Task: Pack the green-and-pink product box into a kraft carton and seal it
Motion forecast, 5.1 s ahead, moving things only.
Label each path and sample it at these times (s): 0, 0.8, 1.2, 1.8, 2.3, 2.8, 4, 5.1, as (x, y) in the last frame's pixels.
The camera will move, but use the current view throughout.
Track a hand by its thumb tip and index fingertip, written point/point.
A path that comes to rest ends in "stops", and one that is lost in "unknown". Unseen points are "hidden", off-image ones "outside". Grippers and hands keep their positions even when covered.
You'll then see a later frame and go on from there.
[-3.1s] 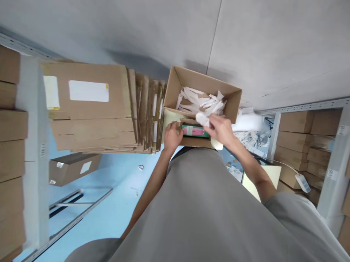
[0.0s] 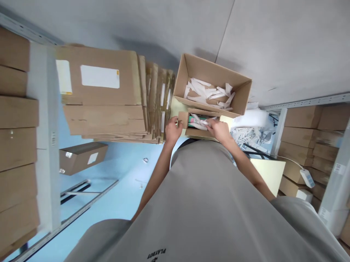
small kraft carton: (200, 126) (210, 131) (235, 159) (259, 196) (264, 197) (264, 196) (264, 196) (270, 202)
green-and-pink product box: (199, 122) (210, 132) (235, 159) (257, 196) (262, 197) hidden hidden hidden
white foam packing strips: (197, 124) (207, 129) (232, 155) (257, 192) (263, 193) (265, 194) hidden hidden
white foam packing strips: (207, 122) (217, 131) (238, 160) (256, 199) (262, 200) (263, 200) hidden hidden
left hand: (181, 122)/(180, 116) (190, 126)/(188, 128) (227, 147)/(225, 148) (261, 187)/(259, 185) (267, 190)/(265, 188) (262, 188)/(269, 183) (264, 187)/(264, 186) (274, 194)/(275, 195)
right hand: (207, 125)/(207, 121) (224, 137)/(224, 136) (241, 169)/(239, 169) (253, 205)/(252, 203) (259, 205)/(256, 203) (259, 204)/(259, 203) (263, 206)/(261, 205) (252, 214)/(252, 214)

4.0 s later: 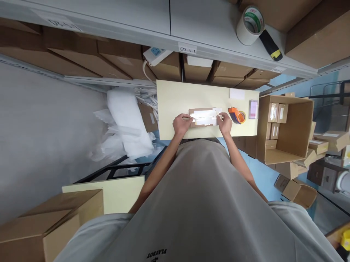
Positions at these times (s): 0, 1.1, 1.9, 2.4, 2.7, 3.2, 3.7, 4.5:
orange and blue tape dispenser: (237, 116) (236, 115) (223, 110) (216, 111) (215, 115) (211, 122) (216, 125) (211, 114)
left hand: (191, 118)/(190, 118) (195, 110)/(195, 110) (214, 117)/(211, 118) (208, 120)/(203, 123) (197, 116)/(194, 113) (203, 115)/(197, 114) (198, 116)/(194, 117) (186, 115)/(185, 116)
right hand: (218, 116)/(218, 115) (234, 118)/(236, 115) (223, 118)/(215, 118) (215, 120)/(205, 120) (212, 123)/(205, 121) (210, 132)/(208, 122) (217, 131)/(222, 130) (209, 121)/(215, 119)

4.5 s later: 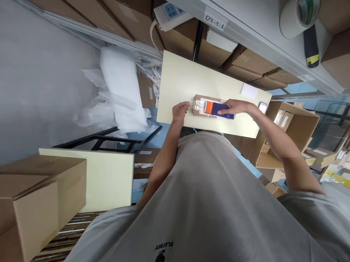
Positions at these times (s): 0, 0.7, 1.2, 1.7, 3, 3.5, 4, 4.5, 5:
small kraft carton: (208, 107) (208, 107) (208, 107) (216, 109) (215, 110) (215, 108) (213, 109) (212, 97) (205, 101)
orange and blue tape dispenser: (219, 110) (219, 111) (219, 111) (248, 115) (237, 114) stops
left hand: (191, 104)/(189, 104) (192, 104)/(191, 104) (197, 104)/(193, 105) (194, 106)/(192, 104) (194, 105)/(193, 104) (209, 108)/(198, 101) (194, 103)/(193, 101) (190, 104)/(190, 101) (186, 108)/(186, 105)
right hand: (216, 117)/(222, 115) (215, 117)/(221, 116) (214, 118)/(219, 116) (242, 119)/(246, 120) (235, 119)/(237, 114) (215, 108)/(225, 104) unknown

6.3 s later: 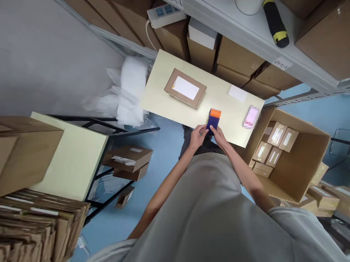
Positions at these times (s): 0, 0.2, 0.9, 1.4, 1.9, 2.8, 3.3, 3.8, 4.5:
small kraft carton: (185, 89) (185, 89) (185, 89) (185, 89) (185, 89) (185, 89) (189, 87) (192, 86) (195, 89)
orange and blue tape dispenser: (213, 121) (213, 124) (212, 132) (223, 135) (218, 118) (218, 116) (217, 119) (207, 124) (226, 103)
left hand: (209, 129)/(208, 127) (208, 130)/(207, 127) (203, 130)/(202, 131) (188, 124)/(189, 126) (179, 105)/(180, 108) (180, 96)/(180, 98) unknown
right hand: (210, 125)/(207, 124) (209, 130)/(207, 127) (213, 142)/(213, 138) (223, 142)/(228, 141) (215, 125)/(220, 125) (214, 122)/(219, 123) (212, 124)/(216, 125) (202, 129)/(205, 129) (224, 105)/(224, 108)

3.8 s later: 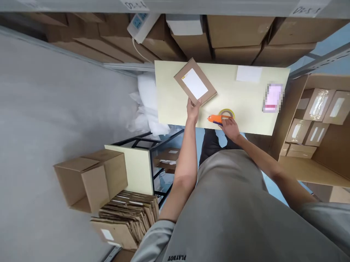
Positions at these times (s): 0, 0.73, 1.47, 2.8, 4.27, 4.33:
small kraft carton: (195, 83) (198, 85) (197, 98) (192, 97) stops
orange and blue tape dispenser: (221, 118) (237, 89) (209, 113) (231, 101) (231, 90) (229, 91)
left hand: (202, 96)/(195, 91) (205, 97)/(197, 92) (193, 99)/(187, 84) (207, 104)/(195, 81) (202, 116)/(208, 96) (200, 116)/(208, 97)
right hand: (218, 124)/(221, 123) (235, 91)/(236, 94) (211, 117)/(209, 117) (228, 108)/(231, 102) (225, 93)/(231, 91) (224, 95)/(231, 93)

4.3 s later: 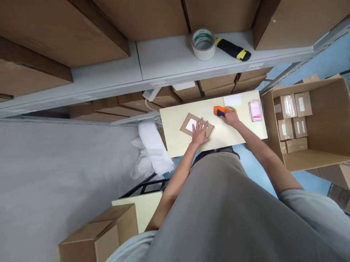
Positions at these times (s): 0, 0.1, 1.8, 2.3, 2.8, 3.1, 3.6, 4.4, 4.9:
small kraft carton: (197, 127) (196, 126) (197, 125) (198, 127) (195, 130) (196, 134) (196, 136) (192, 132) (189, 133)
orange and blue tape dispenser: (224, 112) (222, 113) (222, 120) (222, 120) (222, 120) (222, 120) (222, 120) (221, 120) (217, 115)
left hand: (207, 138)/(207, 121) (206, 139)/(208, 122) (210, 143)/(200, 129) (198, 111)/(192, 109) (181, 133)/(184, 134) (191, 137)/(190, 140) (189, 136)/(193, 138) (196, 138)/(183, 126) (218, 121)/(213, 121)
right hand: (220, 115)/(223, 113) (220, 117)/(224, 114) (207, 138)/(204, 131) (213, 131)/(209, 134) (211, 127)/(211, 132) (209, 128)/(211, 133) (206, 132)/(210, 134) (219, 127)/(220, 123) (217, 120)/(217, 119)

